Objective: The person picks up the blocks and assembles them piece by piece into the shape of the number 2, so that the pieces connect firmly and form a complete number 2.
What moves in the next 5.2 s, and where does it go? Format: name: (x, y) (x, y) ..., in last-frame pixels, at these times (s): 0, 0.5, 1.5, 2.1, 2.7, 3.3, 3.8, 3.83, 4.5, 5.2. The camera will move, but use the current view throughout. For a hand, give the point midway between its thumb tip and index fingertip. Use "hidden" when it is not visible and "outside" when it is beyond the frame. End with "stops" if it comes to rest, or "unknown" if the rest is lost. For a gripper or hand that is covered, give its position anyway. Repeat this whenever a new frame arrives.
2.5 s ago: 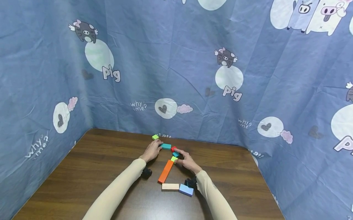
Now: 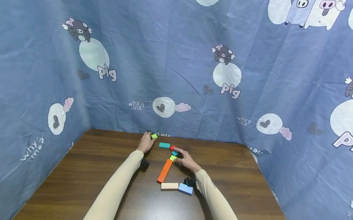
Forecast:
lime green cube: (154, 136) (154, 138) (153, 143) (155, 144) stops
left hand: (149, 135) (149, 136) (147, 141) (149, 143) (151, 143) (151, 144) (147, 151) (147, 152) (146, 161) (146, 162)
right hand: (169, 154) (169, 153) (169, 154) (169, 154) (169, 154) (169, 153) (171, 152) (171, 152) (179, 164) (180, 190)

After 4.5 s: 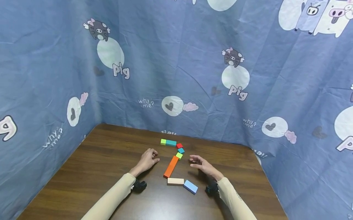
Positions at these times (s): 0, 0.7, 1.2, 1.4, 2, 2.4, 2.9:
right hand: (185, 161) (186, 185) (185, 184) (184, 183) (182, 182) (183, 168) (177, 160)

